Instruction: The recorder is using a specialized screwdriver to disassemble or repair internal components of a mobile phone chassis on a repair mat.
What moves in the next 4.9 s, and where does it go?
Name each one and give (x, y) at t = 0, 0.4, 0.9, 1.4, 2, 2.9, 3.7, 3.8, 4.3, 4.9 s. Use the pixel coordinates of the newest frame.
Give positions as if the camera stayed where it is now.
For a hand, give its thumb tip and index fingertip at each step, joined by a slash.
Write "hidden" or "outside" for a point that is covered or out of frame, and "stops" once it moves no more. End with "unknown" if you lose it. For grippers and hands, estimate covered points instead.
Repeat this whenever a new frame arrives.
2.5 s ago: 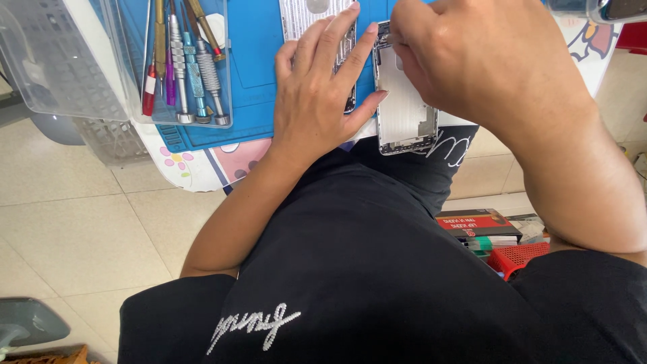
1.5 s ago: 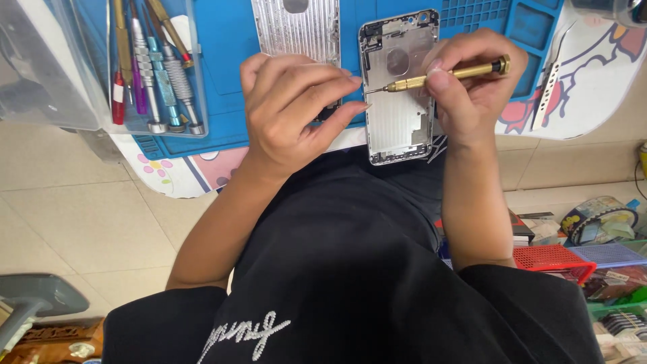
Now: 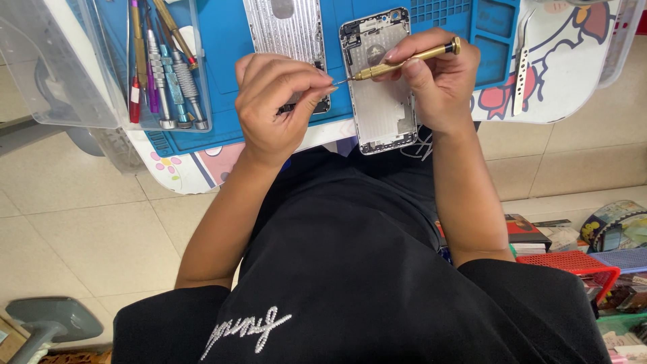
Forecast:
gold precision screwdriver: (402, 63) (401, 64) (400, 65) (401, 64) (402, 63) (431, 35) (427, 36) (426, 38) (428, 37) (429, 44)
left hand: (336, 85)/(325, 83) (336, 86)/(323, 82) (337, 89)/(327, 83) (340, 89)/(328, 82) (343, 96)/(327, 75) (344, 86)/(330, 50) (348, 29)/(343, 21) stops
right hand: (407, 61)/(397, 56) (403, 66)/(394, 57) (405, 65)/(394, 58) (404, 64)/(394, 57) (406, 64)/(396, 57) (429, 41)/(428, 34) (402, 43)/(413, 32) (401, 44)/(415, 32) (401, 45)/(414, 35) (402, 46)/(411, 44)

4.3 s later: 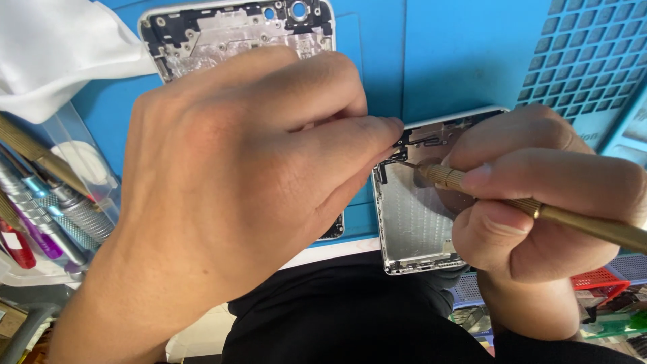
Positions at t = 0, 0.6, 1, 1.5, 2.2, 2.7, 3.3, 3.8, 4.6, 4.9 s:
gold precision screwdriver: (536, 209) (532, 213) (525, 222) (518, 243) (520, 253) (494, 259) (487, 256) (477, 230) (395, 214) (402, 205)
left hand: (373, 155)/(369, 143) (372, 154)/(371, 140) (371, 162)/(370, 148) (372, 158)/(366, 154) (369, 157)/(352, 166) (375, 174)/(358, 179) (366, 164)/(354, 171) (368, 163)/(353, 160) (380, 152)/(373, 147) (384, 151)/(365, 145)
right hand: (474, 207)/(501, 170) (475, 202)/(489, 171) (465, 207)/(485, 177) (448, 224)/(488, 187) (442, 256)/(487, 193) (428, 262)/(464, 199) (403, 220)/(423, 185) (428, 218)/(450, 192) (394, 254)/(396, 224) (418, 238)/(409, 208)

